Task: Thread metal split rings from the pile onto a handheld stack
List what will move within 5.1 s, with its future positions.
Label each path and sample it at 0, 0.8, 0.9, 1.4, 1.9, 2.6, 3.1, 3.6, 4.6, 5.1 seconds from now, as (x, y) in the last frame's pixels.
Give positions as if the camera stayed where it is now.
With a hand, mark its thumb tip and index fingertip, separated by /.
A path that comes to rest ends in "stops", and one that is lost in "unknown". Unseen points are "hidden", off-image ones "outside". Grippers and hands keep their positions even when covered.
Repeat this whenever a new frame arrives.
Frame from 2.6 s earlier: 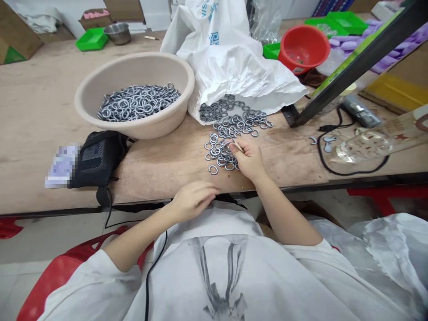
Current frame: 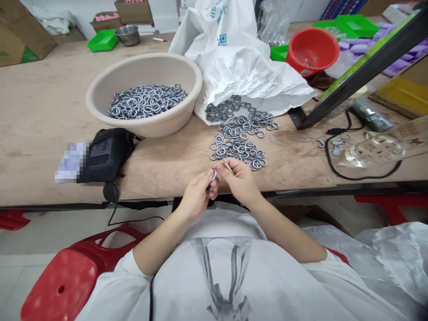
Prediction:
small craft knife with pale handle: (228, 167) (217, 155) (214, 156) (220, 149) (222, 164) (212, 178) (218, 155) (216, 161) (212, 180) (210, 148)
bunch of silver rings: (213, 175) (207, 184) (203, 183) (194, 182) (210, 175) (207, 178) (195, 182) (196, 181) (204, 183) (193, 185)
left hand: (216, 170)/(213, 187) (210, 179)/(213, 188) (206, 176)/(210, 175) (201, 166)/(200, 172) (216, 168)/(212, 182) (214, 169)/(207, 184) (203, 174)/(203, 181) (197, 165)/(201, 175) (209, 171)/(206, 186) (198, 170)/(201, 172)
right hand: (217, 169)/(216, 174) (213, 160)/(218, 157) (212, 159)/(214, 153) (218, 152)/(218, 152) (211, 170)/(211, 168) (209, 181)/(218, 188) (213, 156)/(217, 155) (202, 161)/(203, 170) (208, 179)/(221, 189) (210, 150)/(212, 153)

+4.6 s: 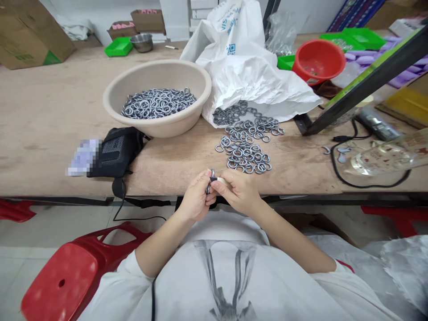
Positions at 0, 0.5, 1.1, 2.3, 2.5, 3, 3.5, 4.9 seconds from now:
small craft knife with pale handle: (217, 179) (216, 150) (230, 166) (223, 142) (221, 159) (221, 159) (218, 175) (225, 172)
bunch of silver rings: (210, 182) (199, 183) (213, 179) (197, 182) (206, 175) (211, 179) stops
left hand: (216, 170)/(211, 185) (204, 168)/(207, 171) (218, 169)/(215, 185) (204, 162)/(202, 174) (214, 163)/(212, 172) (215, 168)/(211, 181) (214, 173)/(209, 183) (213, 168)/(211, 176)
right hand: (215, 178)/(226, 188) (216, 151)/(218, 155) (219, 169)/(221, 172) (218, 146)/(221, 151) (212, 156)/(212, 166) (217, 164)/(218, 174) (214, 177)/(221, 189) (208, 176)/(215, 172)

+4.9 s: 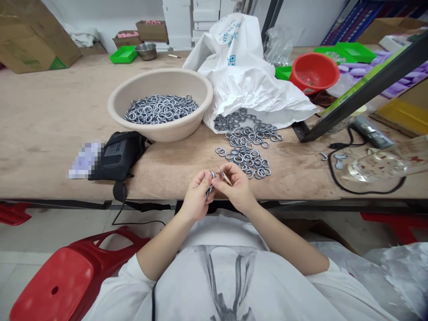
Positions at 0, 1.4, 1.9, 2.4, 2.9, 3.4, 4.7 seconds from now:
small craft knife with pale handle: (225, 177) (221, 146) (230, 149) (227, 164) (218, 182) (217, 161) (219, 178)
bunch of silver rings: (211, 183) (200, 183) (202, 181) (211, 184) (212, 185) (199, 185) (207, 186)
left hand: (214, 172)/(211, 181) (206, 172)/(209, 171) (208, 162)/(205, 171) (217, 170)/(213, 182) (219, 171)/(212, 182) (206, 173)/(205, 183) (206, 174)/(209, 184)
right hand: (209, 181)/(215, 177) (215, 150)/(221, 148) (217, 152)/(221, 154) (220, 170)/(219, 174) (214, 187)/(224, 193) (212, 165)/(215, 161) (218, 178)/(216, 186)

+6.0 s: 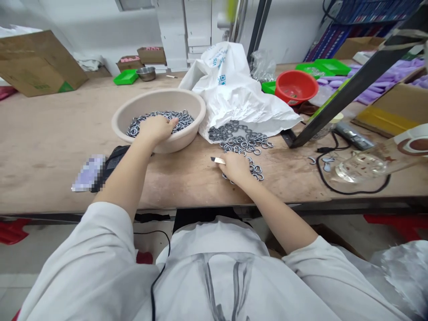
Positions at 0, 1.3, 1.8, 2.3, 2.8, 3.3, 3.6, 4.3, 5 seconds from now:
small craft knife with pale handle: (219, 160) (219, 184) (226, 173) (226, 175) (227, 150) (216, 172) (226, 168) (221, 166) (221, 183)
bunch of silver rings: hidden (215, 186) (218, 188) (218, 190) (204, 182) (208, 180) (211, 184) (221, 195) (212, 188)
left hand: (177, 121)/(169, 129) (215, 178)/(211, 194) (220, 184)/(217, 203) (220, 183)/(218, 198) (208, 171)/(211, 176) (207, 172)/(209, 183) (212, 173)/(211, 187) (217, 180)/(213, 193) (210, 177)/(213, 187)
right hand: (219, 162)/(220, 164) (219, 186)/(218, 197) (224, 177)/(220, 183) (216, 169)/(218, 177) (220, 155)/(222, 157) (207, 175)/(209, 172) (216, 170)/(220, 180) (218, 170)/(227, 183) (210, 184)/(214, 184)

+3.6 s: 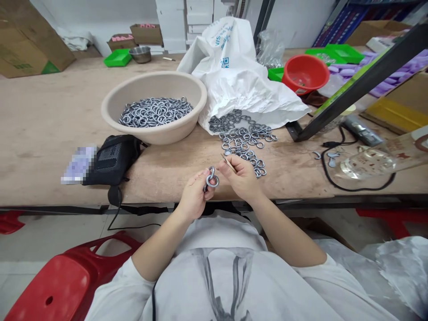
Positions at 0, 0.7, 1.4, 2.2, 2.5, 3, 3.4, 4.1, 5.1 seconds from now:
small craft knife with pale handle: (228, 162) (222, 159) (223, 178) (219, 177) (234, 146) (223, 159) (223, 163) (215, 180) (216, 161)
bunch of silver rings: (211, 179) (222, 191) (212, 183) (211, 186) (203, 188) (198, 174) (210, 182) (208, 184) (206, 182)
left hand: (213, 168)/(211, 182) (218, 175)/(213, 189) (211, 171)/(213, 182) (211, 176)/(212, 192) (206, 173)/(210, 185) (211, 168)/(208, 173) (211, 168)/(210, 184) (210, 167)/(207, 183) (207, 165)/(207, 175)
right hand: (218, 165)/(221, 174) (219, 164)/(229, 177) (210, 179)/(215, 178) (215, 178)/(221, 187) (224, 151)/(231, 151) (214, 160)/(217, 171) (213, 167)/(214, 172) (211, 182)/(214, 191) (209, 161)/(217, 172)

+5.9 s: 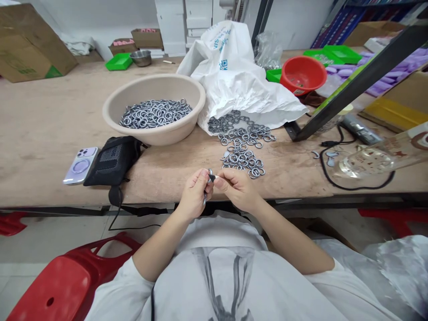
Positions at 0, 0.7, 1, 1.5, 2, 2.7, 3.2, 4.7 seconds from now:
small craft knife with pale handle: (216, 177) (222, 158) (226, 151) (302, 146) (263, 141) (246, 158) (225, 178) (221, 164)
bunch of silver rings: (208, 185) (217, 195) (198, 186) (185, 172) hidden hidden hidden hidden
left hand: (210, 169)/(208, 181) (214, 181)/(211, 196) (204, 171)/(206, 175) (192, 150)/(187, 157) (163, 92)/(166, 95) (224, 169)/(221, 188) (220, 169)/(216, 185) (215, 171)/(216, 178)
right hand: (213, 181)/(211, 190) (221, 158)/(224, 168) (221, 158)/(228, 152) (289, 145)/(291, 144) (258, 143)/(259, 141) unknown

